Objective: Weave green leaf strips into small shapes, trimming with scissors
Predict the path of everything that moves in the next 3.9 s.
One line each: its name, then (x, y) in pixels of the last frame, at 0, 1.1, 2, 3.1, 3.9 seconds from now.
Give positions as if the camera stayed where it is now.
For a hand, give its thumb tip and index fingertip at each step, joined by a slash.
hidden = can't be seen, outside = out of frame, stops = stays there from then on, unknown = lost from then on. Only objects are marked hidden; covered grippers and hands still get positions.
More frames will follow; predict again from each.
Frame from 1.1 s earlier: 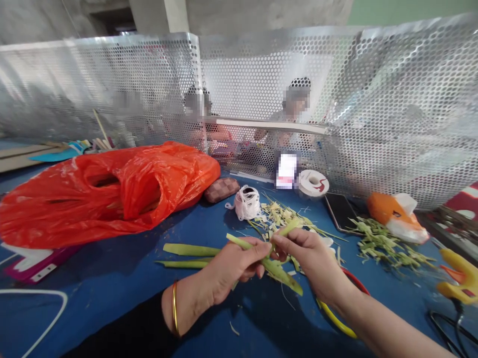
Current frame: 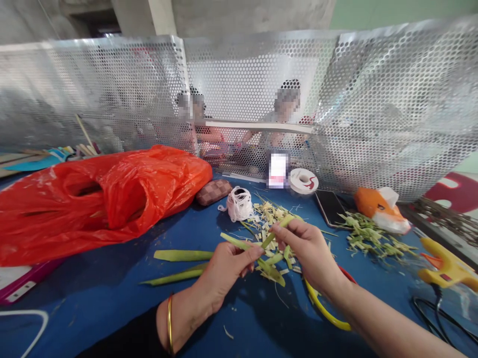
woven green leaf strips: (263, 248) (266, 281) (256, 250) (247, 244) (253, 242)
left hand: (266, 245)/(262, 260) (286, 304)/(288, 316) (255, 233)/(267, 262) (252, 234)/(255, 235) (257, 241)/(257, 235)
right hand: (274, 225)/(278, 241) (259, 260)/(263, 271) (271, 221)/(265, 230) (238, 268)/(233, 266) (245, 265)/(247, 291)

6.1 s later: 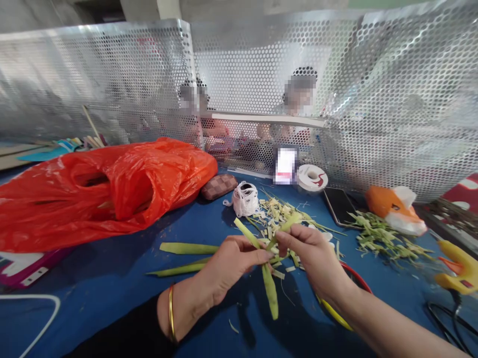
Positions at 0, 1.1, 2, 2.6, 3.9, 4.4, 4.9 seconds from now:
woven green leaf strips: (266, 251) (275, 269) (279, 265) (277, 279) (256, 236) (297, 271) (299, 271)
left hand: (277, 252)/(281, 257) (285, 284)/(275, 303) (289, 273)/(280, 290) (293, 292)/(280, 306) (260, 234)/(261, 236) (309, 283)/(301, 267) (307, 278)/(297, 263)
right hand: (273, 231)/(280, 252) (271, 249)/(284, 264) (270, 240)/(282, 254) (271, 256)/(285, 272) (266, 242)/(272, 258) (318, 284)/(317, 300) (315, 303)/(326, 336)

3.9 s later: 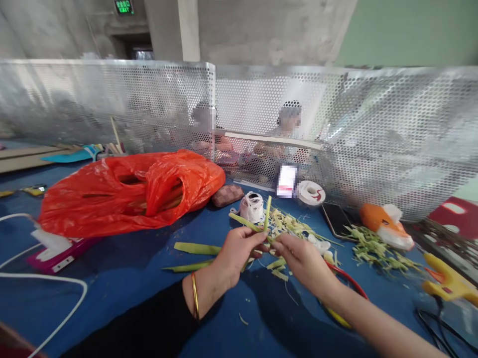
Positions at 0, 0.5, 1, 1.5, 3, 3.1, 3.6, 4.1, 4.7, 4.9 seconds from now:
woven green leaf strips: (266, 236) (303, 262) (304, 263) (310, 281) (315, 281) (314, 282) (302, 268) (321, 304) (331, 318) (332, 324)
left hand: (270, 233)/(270, 236) (312, 271)/(306, 259) (311, 269)/(302, 259) (310, 270)/(312, 277) (325, 290)/(323, 284) (326, 290)/(323, 280) (311, 273)/(305, 263) (330, 332)/(331, 341) (348, 342)/outside (349, 345)/outside
right hand: (275, 241)/(279, 256) (320, 273)/(319, 289) (318, 289)/(327, 318) (330, 274)/(319, 283) (307, 303)/(304, 316) (306, 301)/(303, 318) (298, 317)/(304, 345) (316, 292)/(318, 302) (326, 295)/(335, 315) (324, 295)/(333, 319)

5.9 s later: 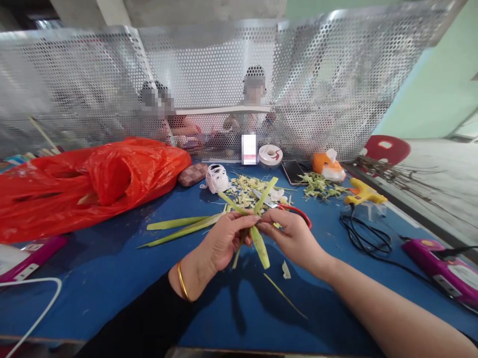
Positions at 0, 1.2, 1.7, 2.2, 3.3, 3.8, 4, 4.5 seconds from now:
woven green leaf strips: (253, 217) (257, 217) (258, 214) (258, 218) (246, 207) (256, 205) (251, 208) (250, 213)
left hand: (261, 219)/(256, 217) (264, 218)/(259, 215) (258, 215)/(260, 211) (262, 222)/(263, 218) (242, 200)/(253, 204) (256, 222)/(262, 203) (242, 208)/(252, 205) (253, 214)/(250, 209)
right hand: (260, 223)/(264, 235) (257, 222)/(260, 227) (262, 217)/(257, 218) (259, 220)/(255, 219) (286, 196)/(282, 208) (259, 214)/(266, 231) (259, 216)/(263, 233) (256, 220)/(261, 233)

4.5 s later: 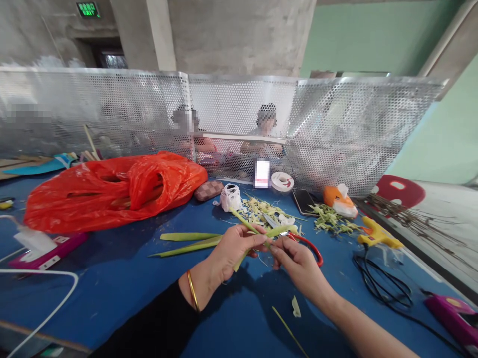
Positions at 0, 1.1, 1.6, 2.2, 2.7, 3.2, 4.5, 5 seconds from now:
woven green leaf strips: (265, 237) (273, 266) (254, 245) (261, 256) (270, 247) (264, 248) (269, 245) (271, 243)
left hand: (269, 238)/(266, 233) (290, 271)/(283, 278) (264, 232)/(266, 239) (275, 241)/(269, 246) (270, 240)/(270, 243) (265, 241)/(269, 242) (274, 243)/(275, 239) (271, 239)/(271, 239)
right hand: (271, 245)/(274, 259) (273, 256)/(276, 266) (262, 286)/(256, 283) (257, 275)/(249, 274) (278, 241)/(282, 251) (275, 255)/(264, 256) (277, 241)/(277, 246) (276, 242)/(280, 247)

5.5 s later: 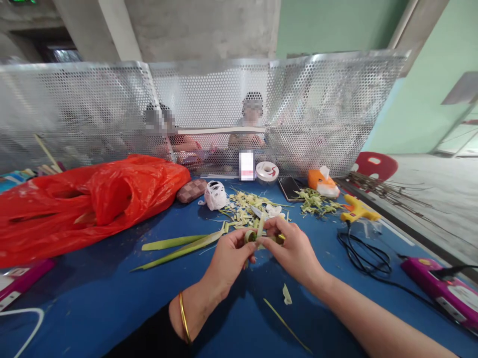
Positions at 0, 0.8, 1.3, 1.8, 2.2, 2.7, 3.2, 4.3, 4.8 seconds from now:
woven green leaf strips: (254, 236) (251, 235) (254, 239) (254, 243) (256, 242) (250, 235) (253, 239) (257, 246) (261, 253)
left hand: (262, 242)/(261, 239) (257, 244)/(259, 242) (254, 247)/(252, 230) (249, 251)/(253, 227) (252, 250)/(254, 228) (248, 244)/(249, 225) (258, 246)/(252, 219) (266, 257)/(265, 249) (271, 263)/(271, 250)
right hand: (261, 236)/(264, 232) (262, 236)/(257, 240) (257, 245)/(267, 248) (258, 249)/(265, 254) (255, 247)/(263, 249) (255, 245)/(260, 240) (257, 241)/(267, 232) (258, 240)/(264, 244) (259, 235)/(270, 244)

